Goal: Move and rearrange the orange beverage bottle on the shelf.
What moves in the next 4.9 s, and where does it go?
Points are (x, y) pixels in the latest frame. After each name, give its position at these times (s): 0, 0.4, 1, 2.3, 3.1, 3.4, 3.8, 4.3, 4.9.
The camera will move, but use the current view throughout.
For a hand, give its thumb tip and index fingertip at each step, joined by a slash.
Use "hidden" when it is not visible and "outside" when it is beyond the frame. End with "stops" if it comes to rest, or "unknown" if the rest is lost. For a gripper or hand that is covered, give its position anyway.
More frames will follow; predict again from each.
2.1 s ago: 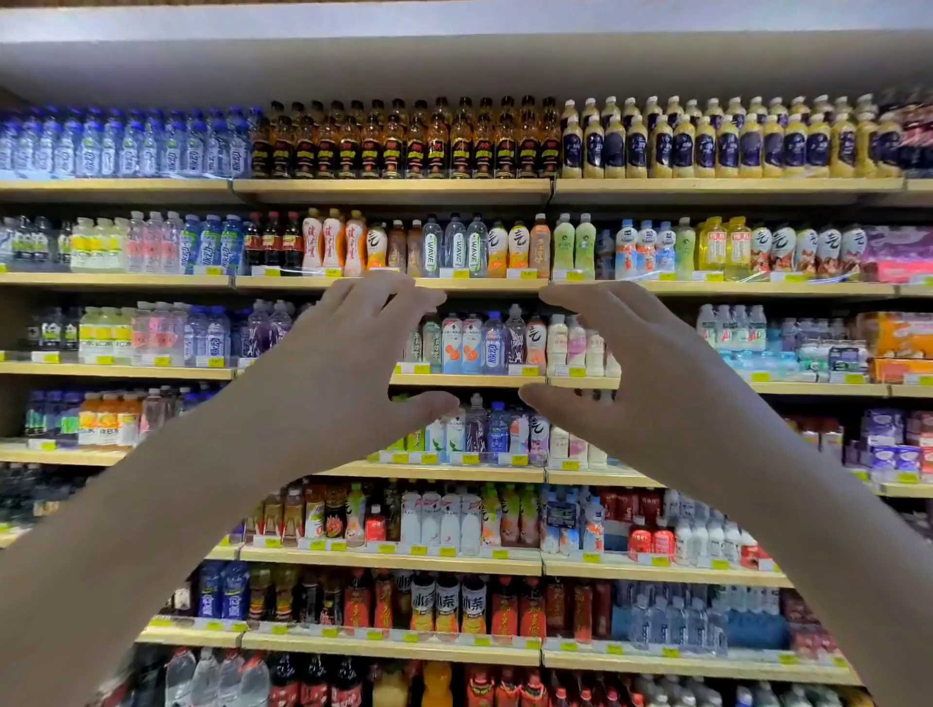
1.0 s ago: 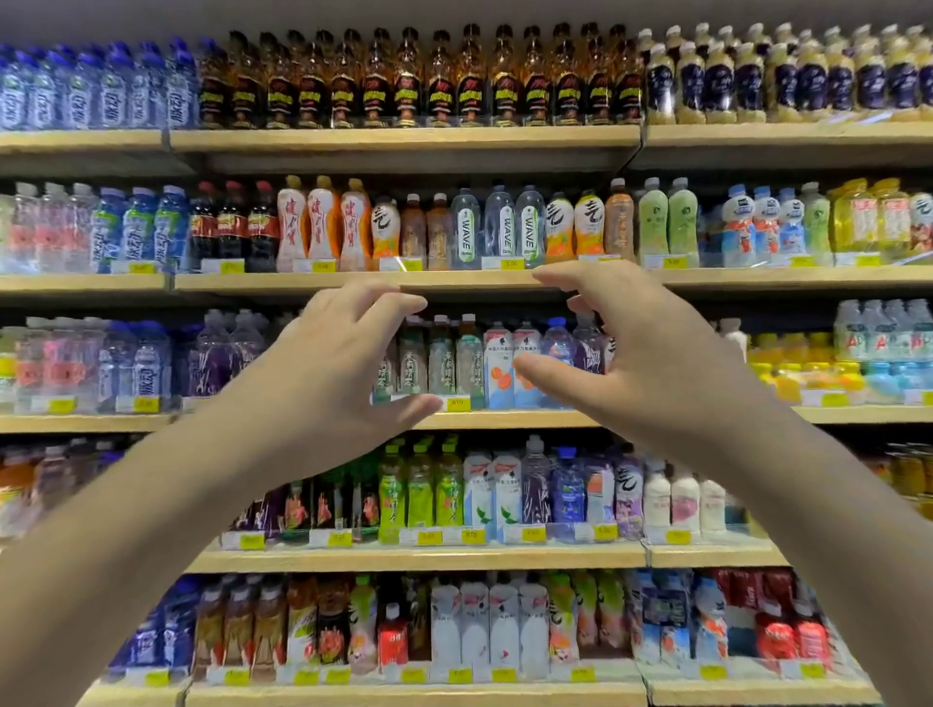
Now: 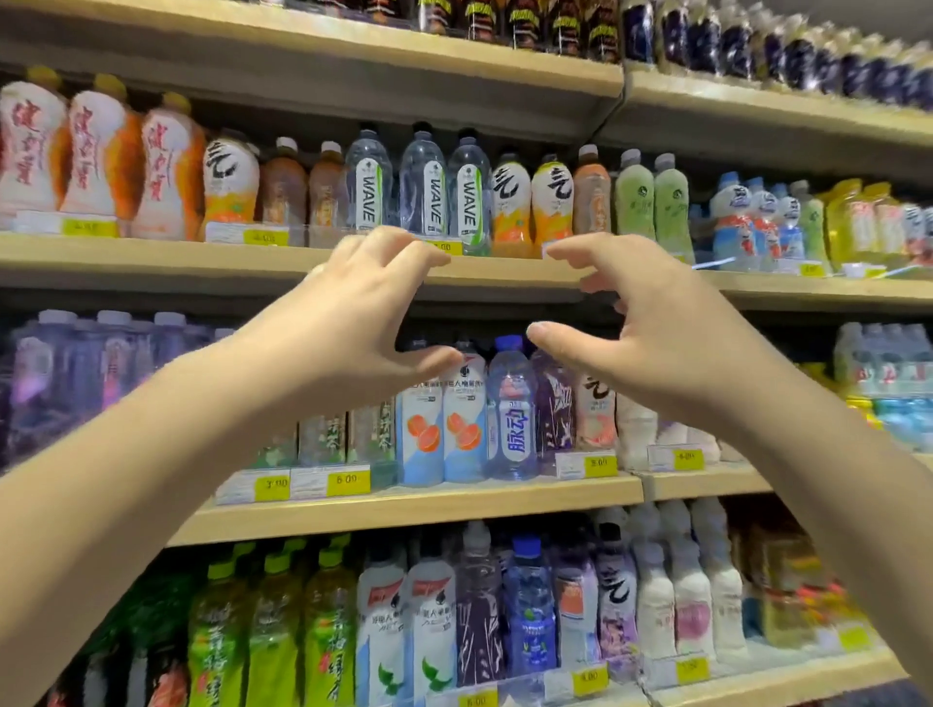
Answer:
orange tea bottle with white cap: (592, 201) (592, 201) (592, 201) (596, 204) (624, 179) (617, 170) (561, 166) (416, 160) (336, 167)
left hand: (467, 354)/(447, 250) (507, 329)/(496, 252) (512, 300)/(503, 240) (518, 288)/(509, 237) (511, 290)/(501, 237) (494, 290)/(479, 234) (436, 287)/(417, 236) (299, 273)/(283, 229) (258, 276)/(240, 217)
right hand: (539, 323)/(550, 239) (559, 298)/(565, 240) (584, 265)/(589, 223) (577, 194)/(604, 188) (607, 163)/(643, 131) (603, 150)/(638, 118) (539, 143)/(564, 124) (399, 120)/(419, 127) (317, 124)/(339, 139)

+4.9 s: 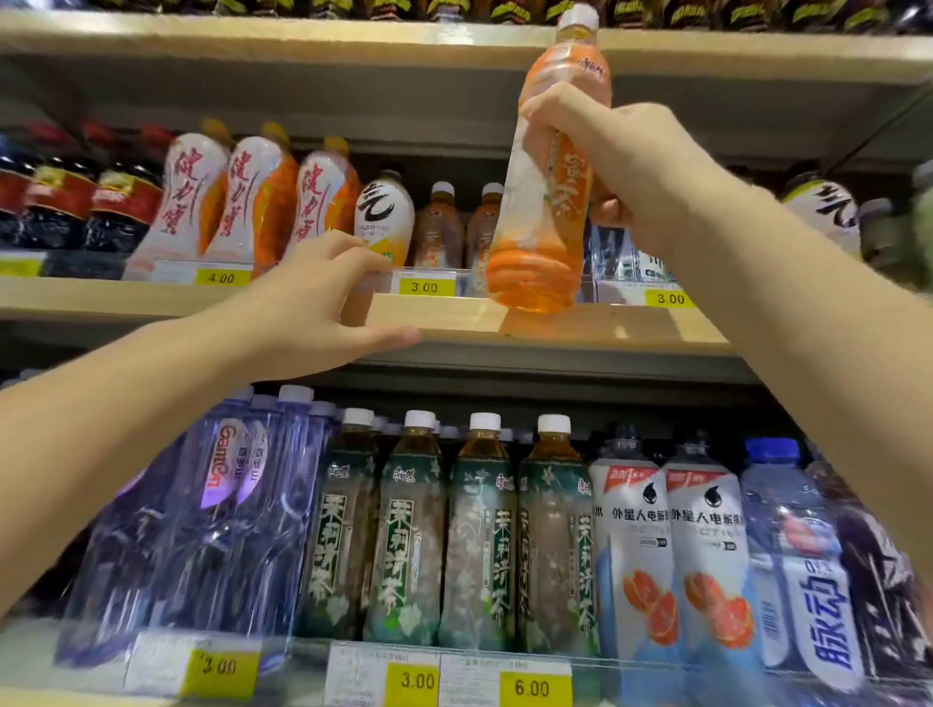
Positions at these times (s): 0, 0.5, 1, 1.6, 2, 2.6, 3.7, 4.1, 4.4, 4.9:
orange tea bottle with white cap: (551, 168) (449, 141) (448, 155) (442, 210) (439, 223) (448, 229) stops
orange and white soda bottle with black cap: (383, 230) (383, 230) (383, 230) (383, 230) (383, 230) (385, 232) (362, 209) (374, 173) (415, 117) (659, 133)
left hand: (417, 333)/(394, 258) (317, 323)/(328, 256) (317, 322)/(322, 255) (319, 320)/(324, 256) (319, 322)/(324, 258) (317, 322)/(323, 254) (309, 319)/(322, 251) (323, 319)/(325, 246) (368, 320)/(373, 253) (588, 331)/(560, 276)
right hand: (530, 105)/(542, 140) (410, 75)/(451, 111) (395, 109)/(466, 118) (394, 183)/(452, 198) (397, 190)/(460, 205) (354, 192)/(386, 181) (291, 203)/(371, 169) (301, 138)/(376, 104) (329, 61)/(411, 32) (626, 64)/(652, 78)

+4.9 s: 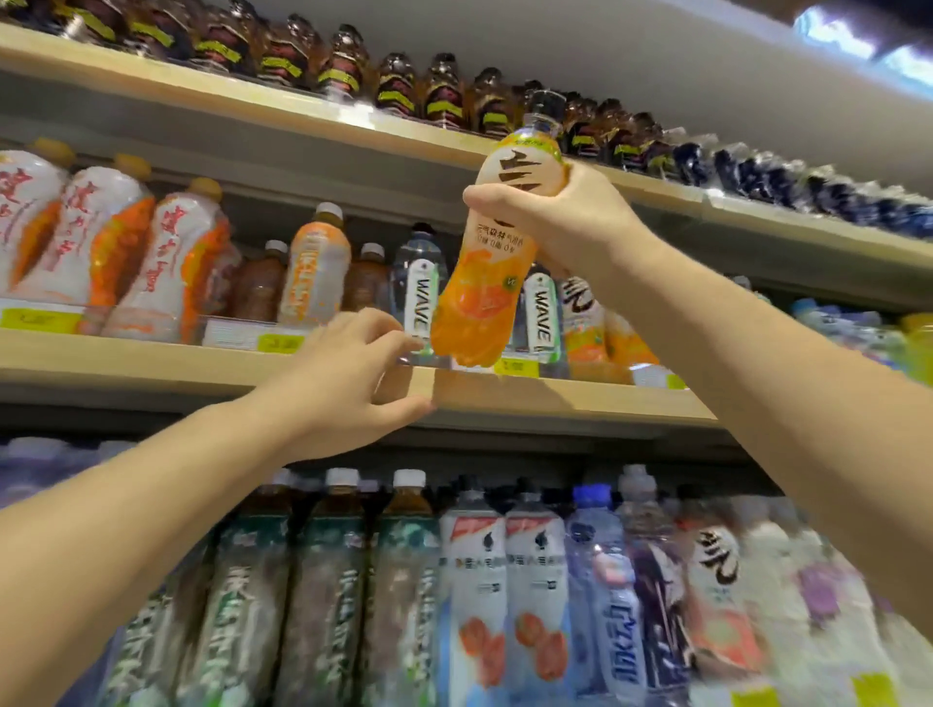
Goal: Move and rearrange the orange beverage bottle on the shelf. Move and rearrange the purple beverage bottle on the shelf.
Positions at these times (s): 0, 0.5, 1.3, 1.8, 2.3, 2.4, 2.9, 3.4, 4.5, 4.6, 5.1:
orange and white soda bottle with black cap: (500, 238) (689, 278) (772, 292) (721, 300) (696, 320) (695, 320) (675, 322) (671, 326) (698, 340) stops
left hand: (438, 399)/(422, 344) (569, 411)/(543, 360) (716, 415)/(653, 359) (717, 414)/(657, 360) (715, 412)/(657, 358) (715, 414)/(657, 359) (716, 414)/(656, 359) (716, 412)/(654, 357) (741, 663)/(668, 573) outside/(666, 608) outside/(643, 679)
right hand: (467, 187)/(493, 196) (661, 224)/(667, 235) (771, 242)/(752, 255) (715, 258)/(715, 257) (673, 294)/(683, 300) (672, 293)/(681, 301) (660, 299)/(682, 274) (655, 302)/(678, 286) (747, 482)/(735, 433) (742, 523)/(726, 467) (702, 574)/(687, 507)

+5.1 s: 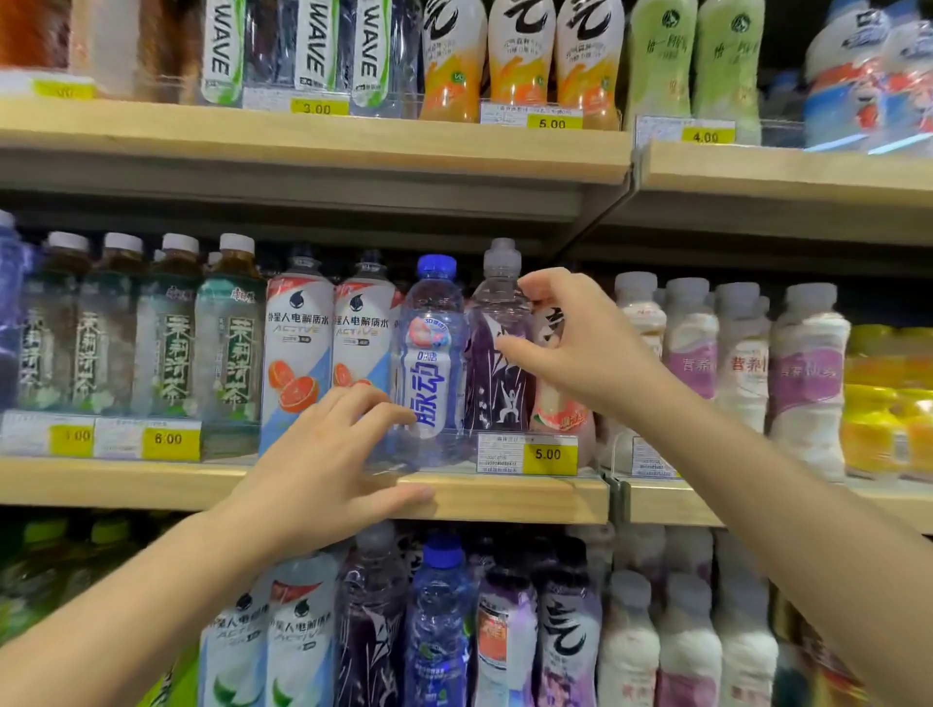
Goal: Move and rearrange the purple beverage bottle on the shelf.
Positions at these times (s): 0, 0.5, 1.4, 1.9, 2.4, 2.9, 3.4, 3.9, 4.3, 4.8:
purple sports drink bottle with clear cap: (500, 357) (500, 357) (505, 353) (525, 312) (452, 304) (194, 338) outside outside outside outside
left hand: (432, 491)/(419, 419) (428, 492)/(420, 425) (422, 490)/(417, 422) (420, 494)/(416, 418) (325, 495)/(316, 418) (98, 490)/(119, 413) outside outside outside outside
right hand: (498, 335)/(519, 276) (480, 307)/(517, 253) (459, 352)/(506, 289) (483, 291)/(528, 232) (404, 245)/(444, 222) (81, 265)/(192, 253) outside outside outside outside

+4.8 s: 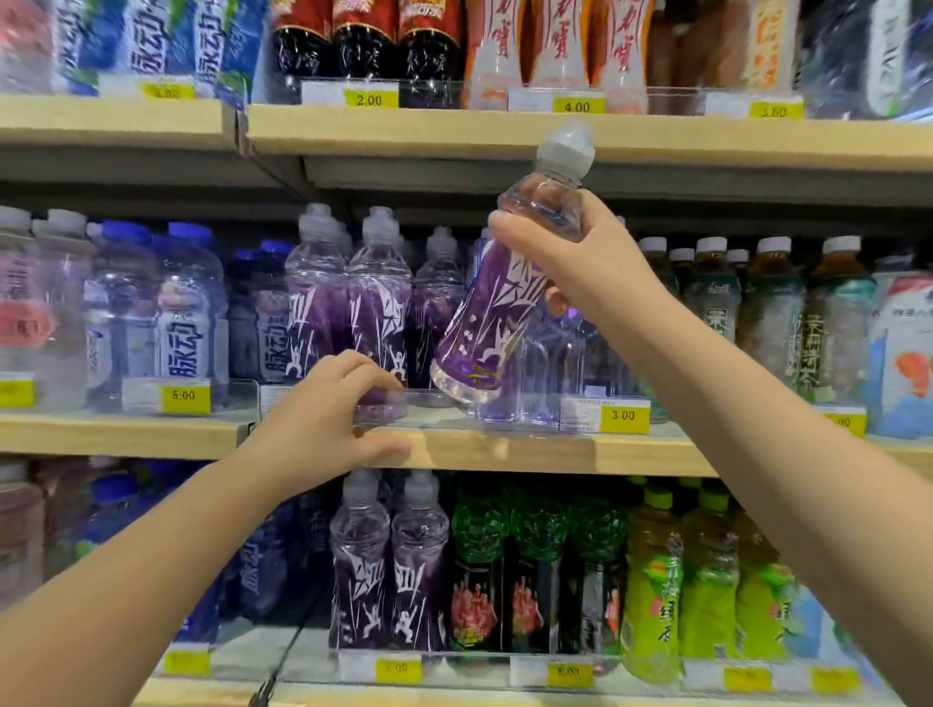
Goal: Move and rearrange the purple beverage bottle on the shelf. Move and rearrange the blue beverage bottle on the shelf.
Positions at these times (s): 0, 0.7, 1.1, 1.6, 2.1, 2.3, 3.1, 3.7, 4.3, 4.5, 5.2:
purple sports drink bottle with clear cap: (506, 277) (446, 289) (438, 314) (438, 318) (443, 312) stops
left hand: (408, 448)/(403, 389) (410, 443)/(402, 382) (411, 443)/(402, 380) (413, 444)/(403, 380) (410, 444)/(401, 380) (413, 443)/(401, 379) (837, 543)/(795, 472) outside outside outside outside
right hand: (498, 207)/(524, 193) (409, 249)/(449, 227) (397, 272)/(451, 248) (398, 280)/(462, 240) (422, 298)/(448, 237) (459, 352)/(483, 288) (925, 561)/(905, 490) outside outside outside outside

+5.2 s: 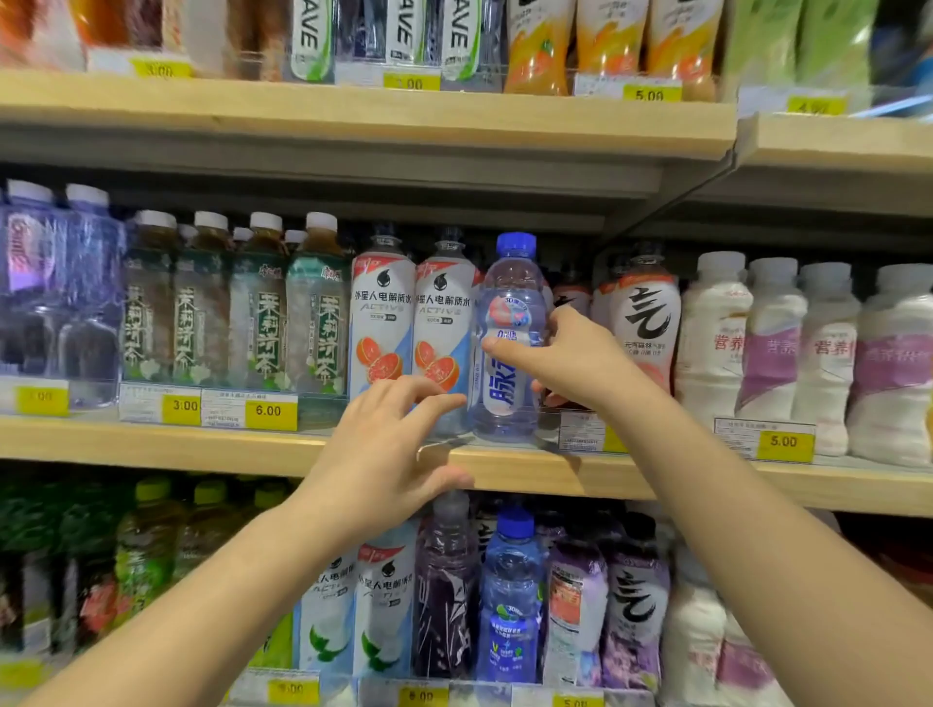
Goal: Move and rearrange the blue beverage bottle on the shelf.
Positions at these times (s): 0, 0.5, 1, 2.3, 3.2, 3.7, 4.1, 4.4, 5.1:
blue Mizone bottle with blue cap: (512, 340) (514, 341) (546, 302) (60, 341) outside outside outside outside outside
left hand: (474, 478)/(460, 396) (471, 475)/(462, 394) (472, 469)/(461, 391) (34, 454)/(53, 367) outside outside outside outside outside
right hand: (483, 338)/(526, 331) (480, 352)/(530, 335) (507, 336)/(539, 289) outside/(76, 324) outside outside outside outside outside

